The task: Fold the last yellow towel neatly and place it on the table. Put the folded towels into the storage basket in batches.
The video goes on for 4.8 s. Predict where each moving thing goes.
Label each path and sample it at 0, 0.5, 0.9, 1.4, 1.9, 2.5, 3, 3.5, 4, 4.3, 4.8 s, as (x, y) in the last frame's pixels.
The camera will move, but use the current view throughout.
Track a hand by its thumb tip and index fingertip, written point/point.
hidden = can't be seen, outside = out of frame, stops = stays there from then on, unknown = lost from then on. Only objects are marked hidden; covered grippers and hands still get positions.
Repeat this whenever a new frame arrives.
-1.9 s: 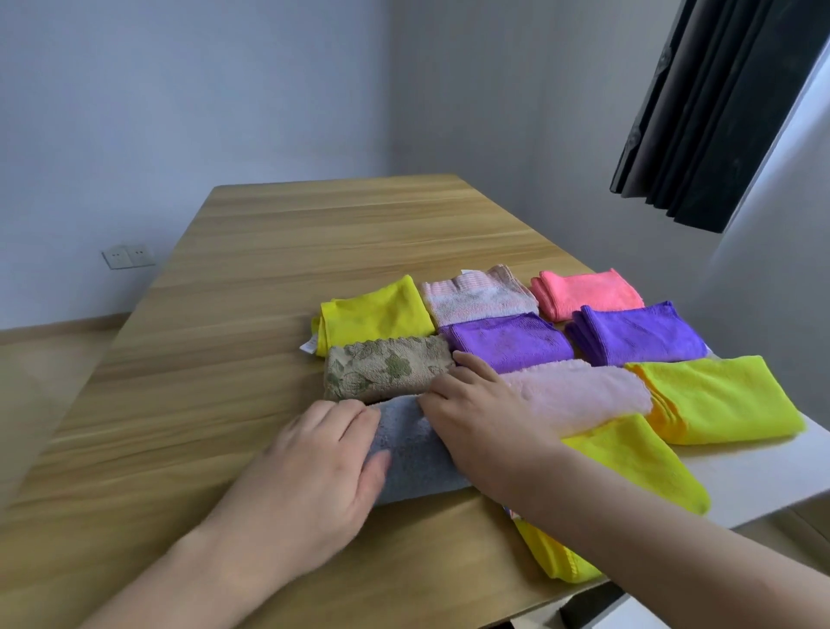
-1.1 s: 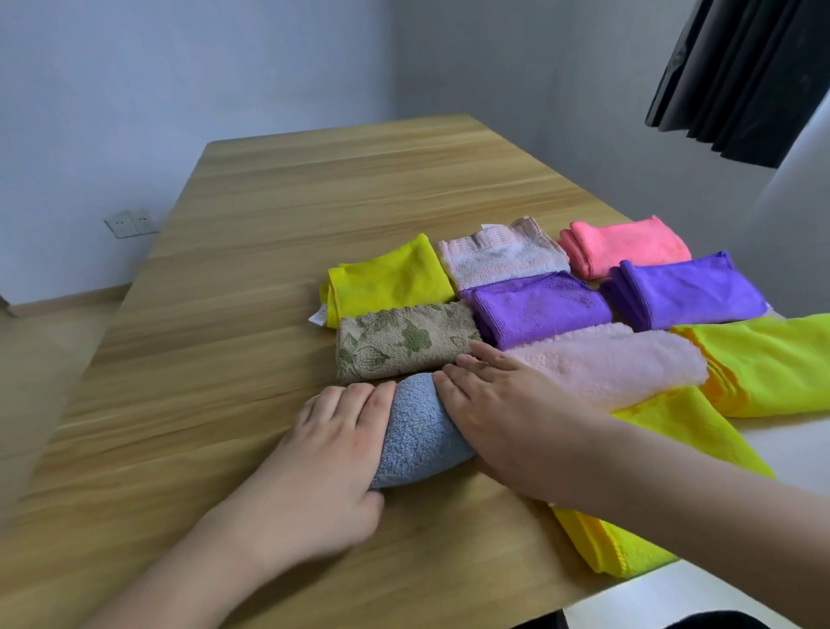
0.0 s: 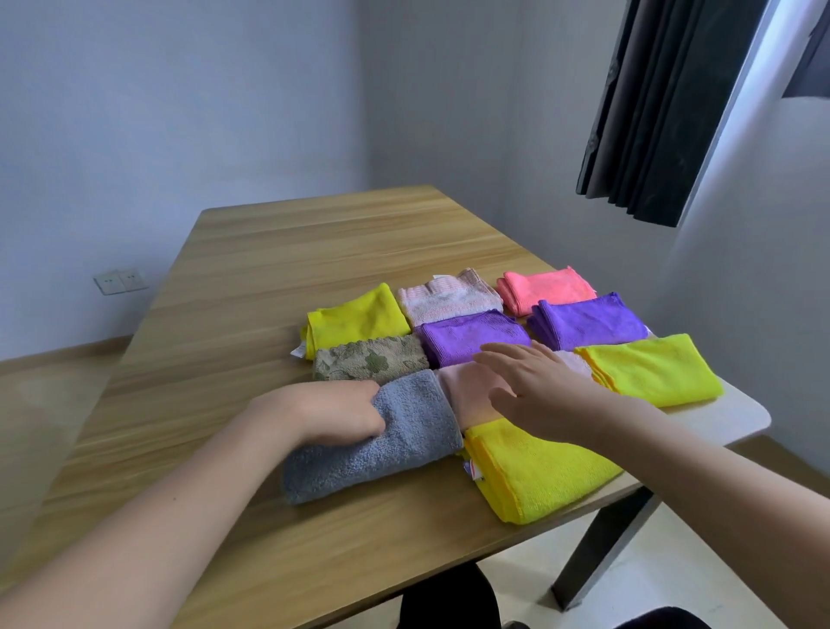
grey-blue towel: (383, 444) (378, 445) (375, 450) (396, 438) (572, 207) outside outside (812, 74) (658, 89) (560, 101) (511, 110)
pale pink towel: (485, 386) (481, 390) (475, 393) (488, 378) (612, 257) outside outside outside (704, 118) (595, 118) (540, 133)
left hand: (379, 423)/(377, 416) (383, 437)/(371, 423) (384, 438)/(370, 425) (375, 402)/(361, 366) (482, 251)/(445, 219) (754, 49)/(686, 87) (807, 114)/(757, 118) (749, 135)/(728, 139) (622, 135)/(607, 140) (539, 136)/(531, 139) (501, 136)/(496, 139)
right hand: (487, 385)/(467, 348) (502, 395)/(486, 374) (492, 387)/(485, 378) (486, 381)/(479, 355) (566, 256)/(566, 265) outside outside outside (685, 135)/(682, 141) (587, 138)/(583, 133) (542, 143)/(540, 150)

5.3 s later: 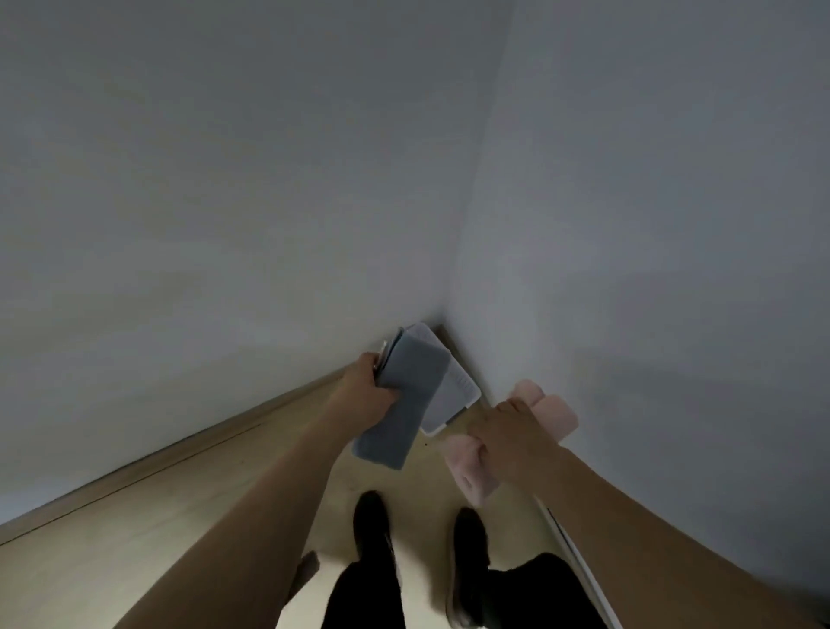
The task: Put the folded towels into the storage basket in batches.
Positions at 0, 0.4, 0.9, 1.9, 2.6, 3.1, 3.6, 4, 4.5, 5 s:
grey-blue towel: (405, 399) (431, 389) (437, 405) (444, 411) stops
pale pink towel: (477, 460) (474, 459) (468, 446) (472, 440) (422, 394) (422, 399) (419, 397) (417, 397) (434, 389) (434, 389)
left hand: (395, 390)/(387, 368) (428, 381)/(429, 374) (437, 397)/(438, 391) (440, 403)/(438, 398) (390, 362)/(395, 358) (398, 365)/(403, 362) (398, 367)/(403, 363) (398, 369)/(402, 365) (407, 372)/(402, 364) (421, 352)/(415, 331)
right hand: (475, 439)/(479, 437) (465, 448)/(471, 448) (460, 432)/(462, 427) (466, 425)/(466, 422) (417, 387)/(418, 384) (417, 393)/(421, 393) (418, 391)/(417, 384) (417, 392)/(411, 380) (424, 384)/(423, 368) (460, 374)/(460, 360)

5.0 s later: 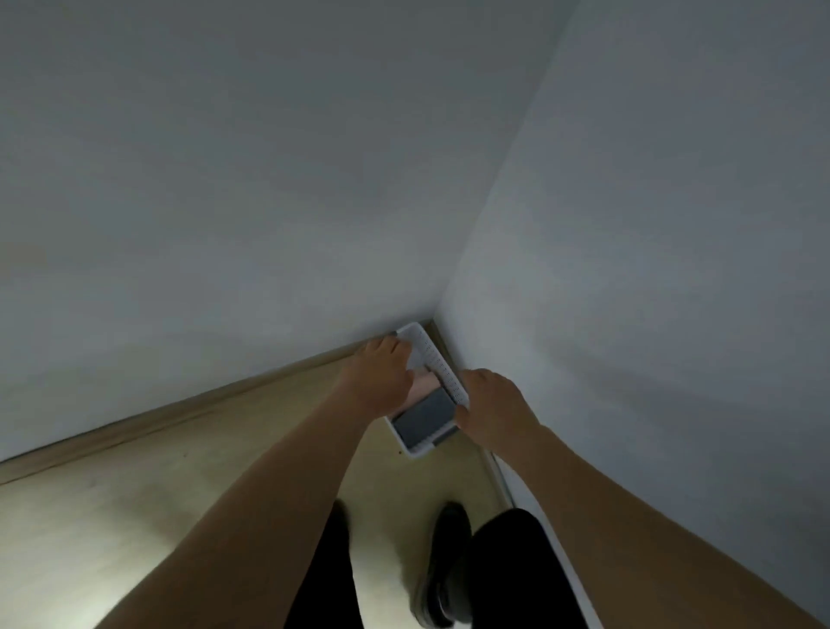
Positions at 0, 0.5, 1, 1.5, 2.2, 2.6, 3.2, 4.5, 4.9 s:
purple towel: hidden hidden hidden hidden hidden hidden hidden (358, 627) (371, 438)
coral pink towel: hidden hidden hidden hidden hidden hidden hidden outside (494, 596)
left hand: (411, 367)/(406, 337) (356, 503)/(334, 454) outside outside unknown
right hand: (459, 402)/(460, 381) (459, 543)/(445, 490) outside outside unknown

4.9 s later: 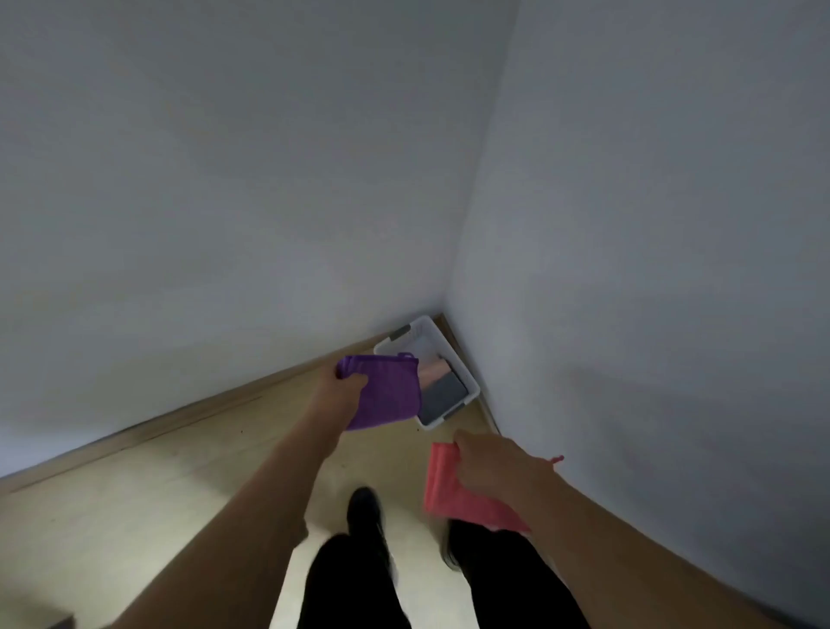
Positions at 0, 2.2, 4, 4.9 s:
purple towel: (381, 390) (419, 356) stops
coral pink towel: (467, 493) (431, 408) (433, 404) (436, 397)
left hand: (362, 377)/(363, 372) (406, 358)/(401, 354) (418, 396)/(412, 395) (394, 407)/(375, 369)
right hand: (460, 455)/(457, 450) (424, 394)/(423, 388) (442, 388)/(442, 382) (468, 440)/(455, 401)

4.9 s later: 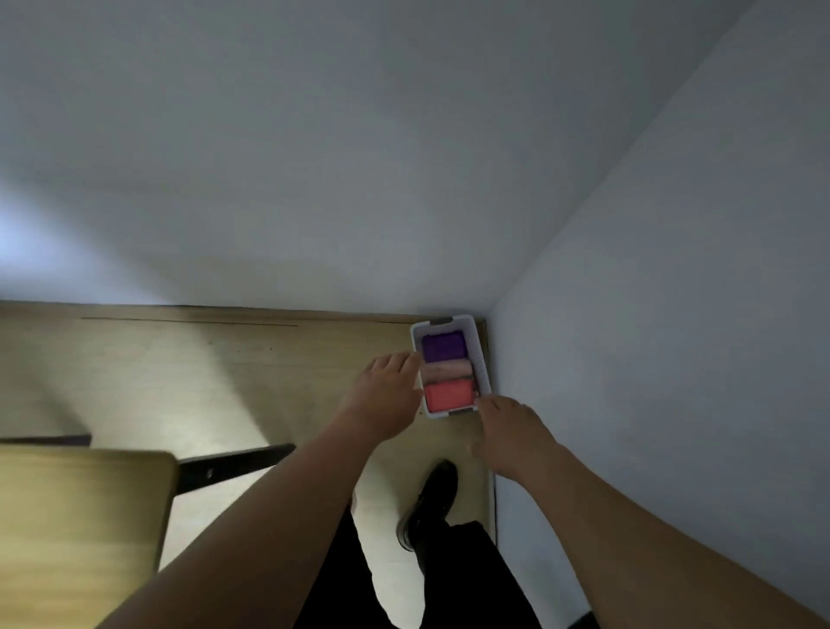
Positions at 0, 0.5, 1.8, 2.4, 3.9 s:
left hand: (422, 384)/(418, 345) (280, 484)/(269, 437) outside outside outside
right hand: (472, 439)/(474, 401) (354, 525)/(361, 486) outside outside outside

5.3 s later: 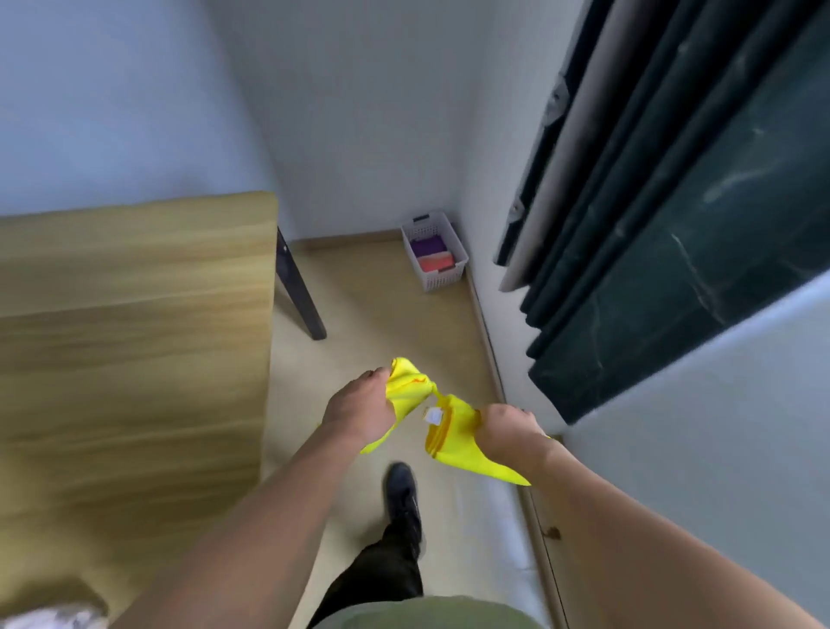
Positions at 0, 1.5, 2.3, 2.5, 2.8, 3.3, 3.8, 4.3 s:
yellow towel: (399, 397) (393, 162) (427, 228) (426, 234) (427, 237) (427, 246) (425, 242) (426, 235)
yellow towel: (467, 441) (415, 178) (434, 259) (435, 265) (433, 261) (440, 269) (442, 259) (439, 255)
left hand: (380, 396)/(383, 382) (382, 145)/(388, 147) (423, 219)/(425, 217) (422, 226)/(426, 220) (421, 229)/(427, 222) (425, 236)/(428, 237) (421, 235)/(426, 232) (429, 247)/(427, 246)
right hand: (488, 424)/(481, 421) (422, 165)/(421, 172) (433, 251)/(432, 253) (438, 257)/(437, 258) (435, 253)/(433, 253) (443, 259)/(442, 258) (442, 251)/(441, 252) (437, 250)/(437, 249)

